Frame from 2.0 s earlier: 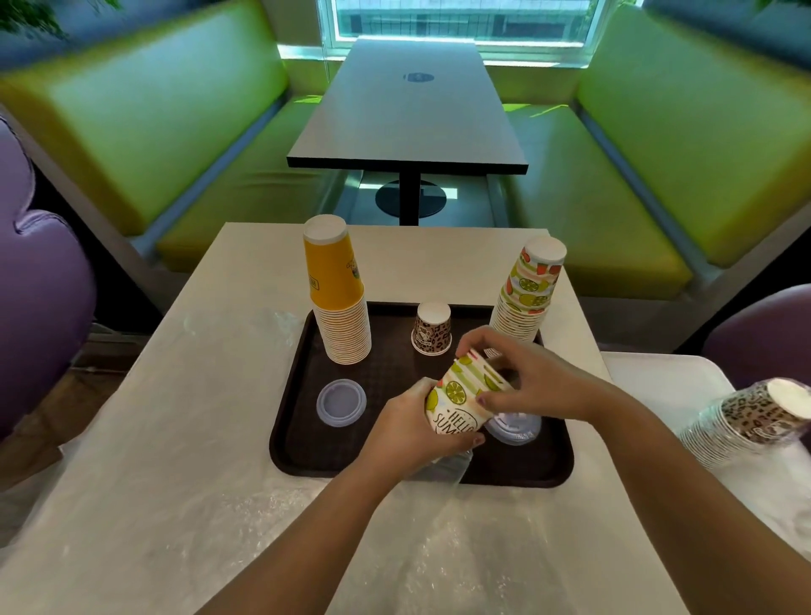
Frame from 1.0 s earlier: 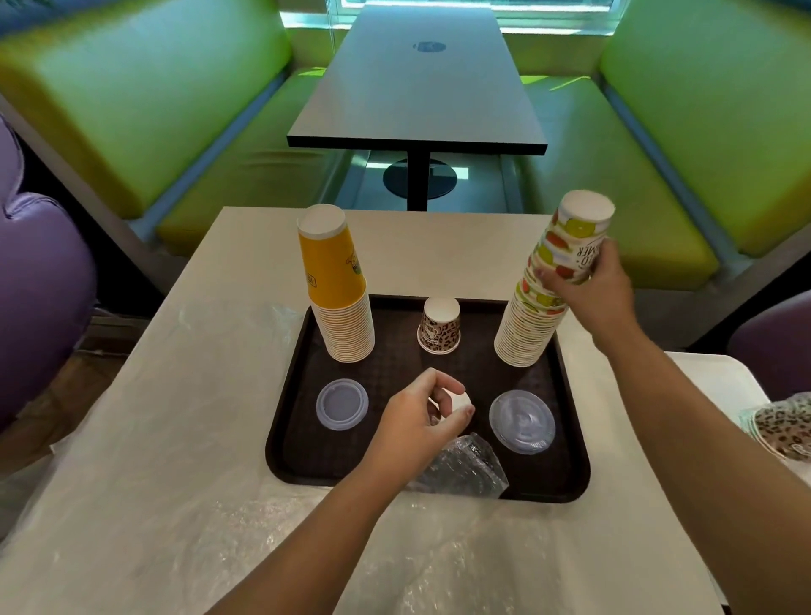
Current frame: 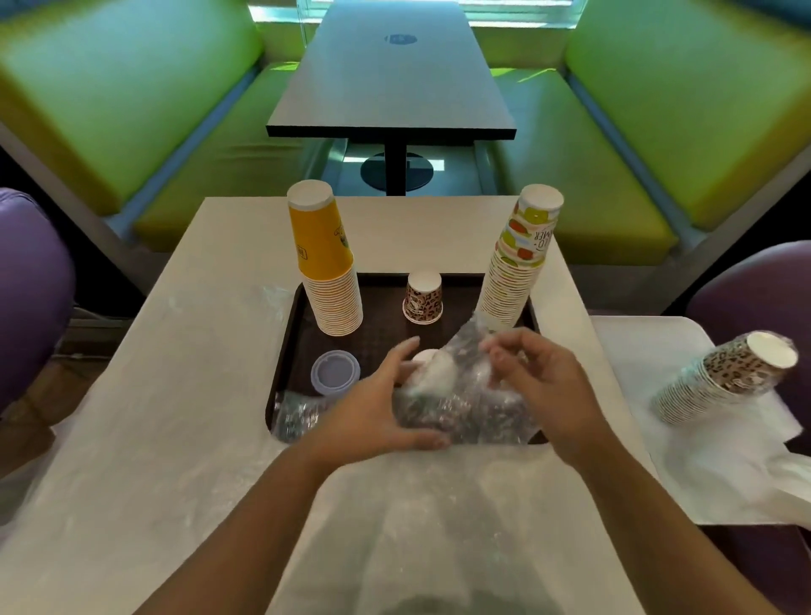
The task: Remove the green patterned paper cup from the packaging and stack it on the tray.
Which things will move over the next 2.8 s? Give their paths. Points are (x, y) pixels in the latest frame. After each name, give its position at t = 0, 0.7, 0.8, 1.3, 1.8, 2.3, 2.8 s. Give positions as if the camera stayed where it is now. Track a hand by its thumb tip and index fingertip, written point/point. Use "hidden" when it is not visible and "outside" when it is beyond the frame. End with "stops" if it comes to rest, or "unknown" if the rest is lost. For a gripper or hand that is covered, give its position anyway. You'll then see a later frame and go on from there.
clear plastic cup sleeve: (444, 425) (431, 469) (430, 484) (425, 511) (433, 501) (404, 508) (381, 506)
left hand: (452, 439)/(427, 336) (289, 444)/(298, 468) (285, 448)/(283, 470) (330, 513)/(316, 460) (325, 515)/(310, 466) (301, 502)/(294, 460) (282, 487)/(257, 435)
right hand: (489, 349)/(480, 347) (602, 404)/(589, 400) (589, 428)/(573, 425) (549, 474)/(555, 454) (305, 521)/(311, 471) (473, 494)/(487, 447) (502, 491)/(519, 447)

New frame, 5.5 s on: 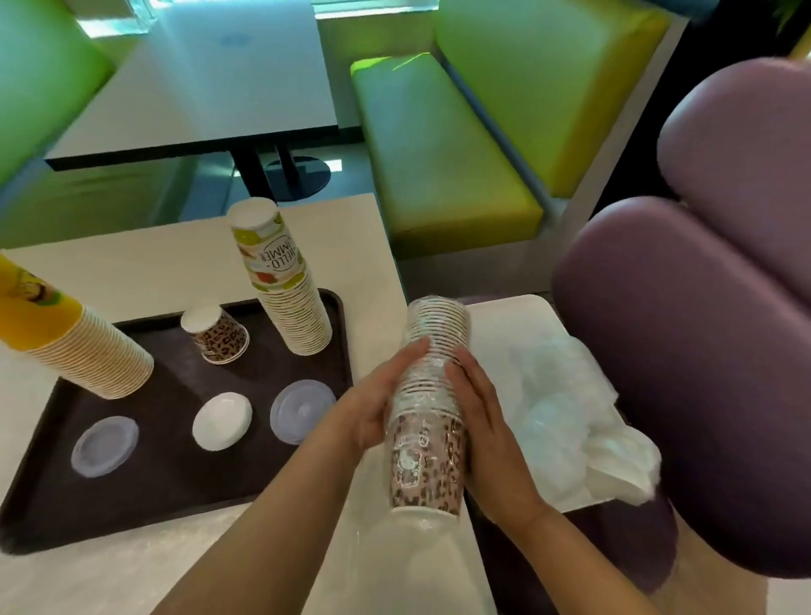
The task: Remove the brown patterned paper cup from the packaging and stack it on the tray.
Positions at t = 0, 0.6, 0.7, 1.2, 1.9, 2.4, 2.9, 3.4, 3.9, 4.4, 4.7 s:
sleeved stack of brown leopard-print cups: (428, 406) (243, 472) (209, 492) (149, 577) (243, 536) (269, 524) (239, 503) (61, 540) (40, 543) (82, 510) (75, 519)
left hand: (444, 344)/(466, 366) (221, 536)/(212, 397) (175, 588)/(176, 434) (180, 614)/(152, 496) (237, 604)/(237, 519) (264, 603)/(255, 546) (212, 614)/(174, 488) (70, 609)/(41, 486) (57, 565)/(29, 458) (89, 519)/(66, 439) (100, 504)/(72, 437)
right hand: (426, 437)/(439, 371) (190, 536)/(251, 410) (135, 587)/(210, 433) outside/(109, 510) outside/(234, 503) outside/(261, 524) (195, 593)/(231, 532) outside/(78, 446) outside/(70, 471) (69, 486)/(94, 449) (119, 426)/(118, 385)

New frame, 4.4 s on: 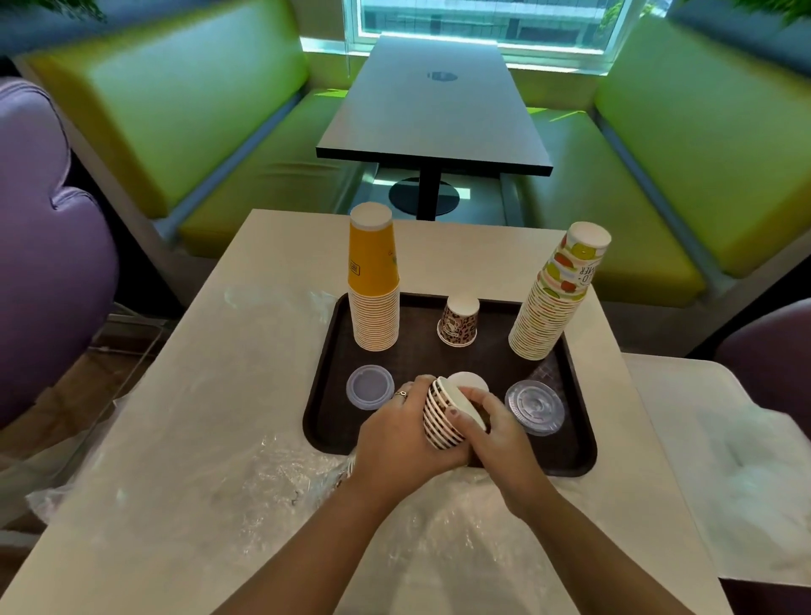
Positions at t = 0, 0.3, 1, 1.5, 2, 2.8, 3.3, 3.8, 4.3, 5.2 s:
sleeved stack of brown leopard-print cups: (424, 429) (415, 433) (410, 414) (406, 401) (407, 405) (396, 436) (403, 432) (402, 429) (395, 419) (391, 404)
brown leopard-print paper cups: hidden (460, 382) (454, 321) (464, 308) (458, 314) (458, 314) (458, 314) (458, 314) (458, 314) hidden
brown leopard-print paper cups: hidden hidden hidden hidden hidden (420, 394) (434, 392) (435, 391) (475, 293) (462, 318)
left hand: (478, 436)/(439, 371) (469, 428)/(434, 370) (457, 406)/(422, 362) (448, 394)/(410, 352) (448, 398)/(410, 354) (445, 444)/(405, 371) (447, 443)/(418, 375) (445, 437)/(418, 375) (433, 427)/(402, 372) (429, 415)/(393, 349)
right hand: (446, 407)/(452, 384) (483, 373)/(479, 342) (460, 355)/(460, 292) (447, 331)/(472, 302) (454, 324)/(483, 297) (405, 407)/(407, 350) (442, 420)/(407, 356) (460, 404)/(408, 352) (455, 315)/(487, 279) (438, 313)/(457, 290)

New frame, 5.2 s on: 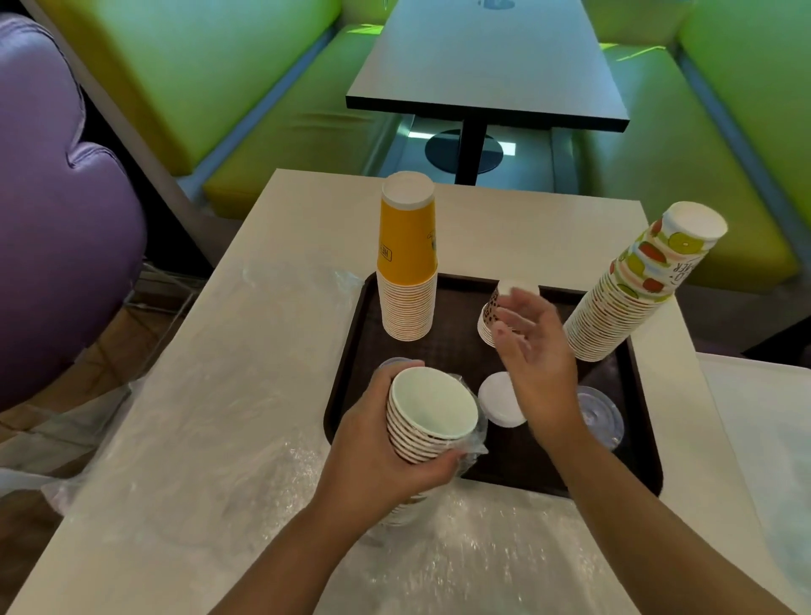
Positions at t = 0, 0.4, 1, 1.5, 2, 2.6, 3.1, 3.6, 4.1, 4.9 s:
sleeved stack of brown leopard-print cups: (424, 437) (423, 468) (420, 458) (429, 467) (462, 454) (476, 442) (470, 432) (459, 441) (458, 432) (453, 420)
brown leopard-print paper cups: hidden hidden hidden hidden hidden hidden (486, 406) (486, 390) (529, 296) (512, 306)
left hand: (471, 458)/(428, 365) (464, 502)/(412, 408) (432, 504)/(384, 454) (450, 539)/(375, 406) (512, 478)/(467, 384) (526, 465)/(479, 379) (523, 445)/(471, 370) (511, 439)/(467, 374) (502, 440)/(458, 376) (498, 430)/(454, 374)
right hand: (487, 322)/(511, 289) (384, 507)/(429, 377) (384, 522)/(427, 416) (417, 497)/(450, 400) (463, 443)/(479, 387) (475, 427)/(491, 376) (488, 419)/(493, 410) (505, 403)/(474, 351) (497, 319)/(539, 251) (488, 330)/(524, 296)

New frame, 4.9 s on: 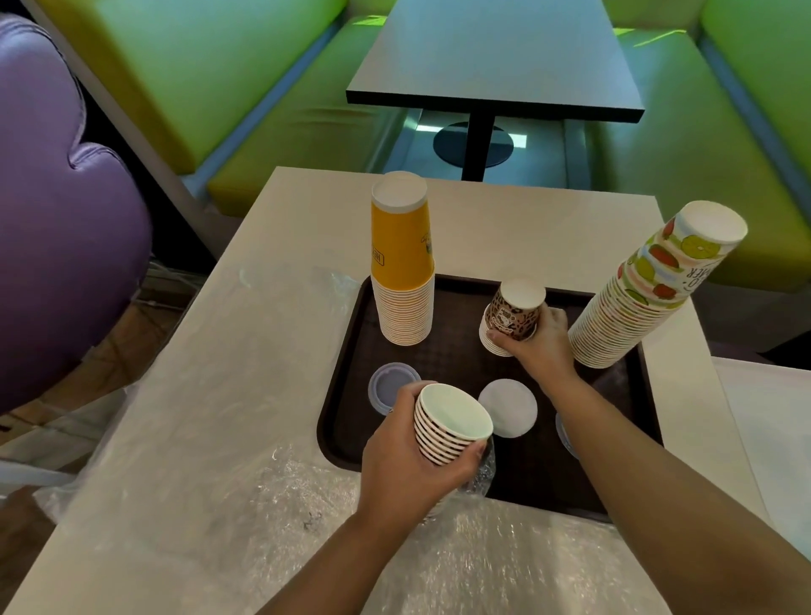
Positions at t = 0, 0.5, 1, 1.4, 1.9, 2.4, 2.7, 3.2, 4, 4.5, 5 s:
sleeved stack of brown leopard-print cups: (444, 437) (445, 442) (447, 460) (454, 455) (461, 466) (453, 465) (454, 469) (451, 467) (442, 447) (443, 452) (451, 462)
brown leopard-print paper cups: hidden hidden (466, 450) (467, 456) (482, 459) (471, 457) (478, 448) (496, 407) (519, 306) (519, 329) (519, 329)
left hand: (491, 450)/(447, 387) (491, 449)/(445, 390) (496, 463)/(449, 395) (502, 469)/(454, 394) (519, 470)/(471, 385) (507, 462)/(465, 398) (510, 469)/(469, 405) (499, 454)/(463, 397) (481, 427)/(443, 373) (487, 437)/(442, 376) (499, 474)/(448, 405)
right hand: (489, 335)/(528, 299) (444, 428)/(436, 356) (449, 436)/(443, 356) (448, 449)/(438, 382) (470, 444)/(458, 367) (457, 439)/(461, 407) (481, 423)/(484, 403) (517, 413)/(480, 350) (490, 321)/(532, 288) (488, 336)/(540, 287) (437, 465)/(437, 390)

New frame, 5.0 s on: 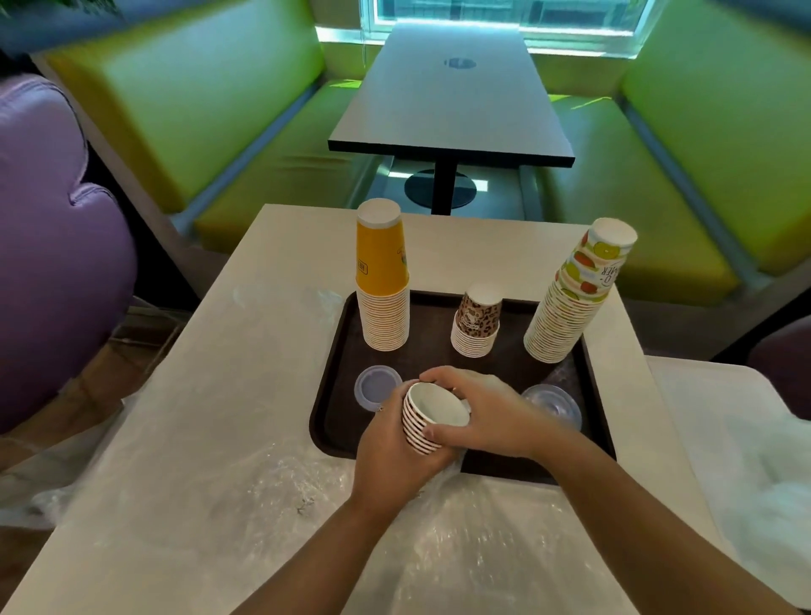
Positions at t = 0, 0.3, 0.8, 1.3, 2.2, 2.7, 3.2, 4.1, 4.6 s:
sleeved stack of brown leopard-print cups: (428, 427) (423, 440) (425, 435) (425, 426) (432, 418) (439, 424) (437, 441) (435, 428) (434, 425)
brown leopard-print paper cups: hidden (436, 406) (452, 388) (483, 282) (482, 310) (478, 310) (478, 310) (478, 310) hidden
brown leopard-print paper cups: hidden hidden hidden hidden hidden (448, 406) (463, 403) (493, 279) (484, 307)
left hand: (468, 434)/(424, 381) (469, 442)/(425, 384) (464, 435)/(431, 384) (460, 421)/(424, 373) (470, 418)/(432, 378) (478, 435)/(439, 382) (484, 441)/(451, 391) (470, 420)/(437, 375) (471, 422)/(435, 377)
right hand: (417, 428)/(415, 371) (427, 419)/(416, 354) (483, 393)/(428, 340) (466, 314)/(496, 261) (469, 326)/(512, 294) (429, 430)/(421, 372) (468, 431)/(435, 365) (470, 306)/(504, 269) (467, 329)/(510, 289)

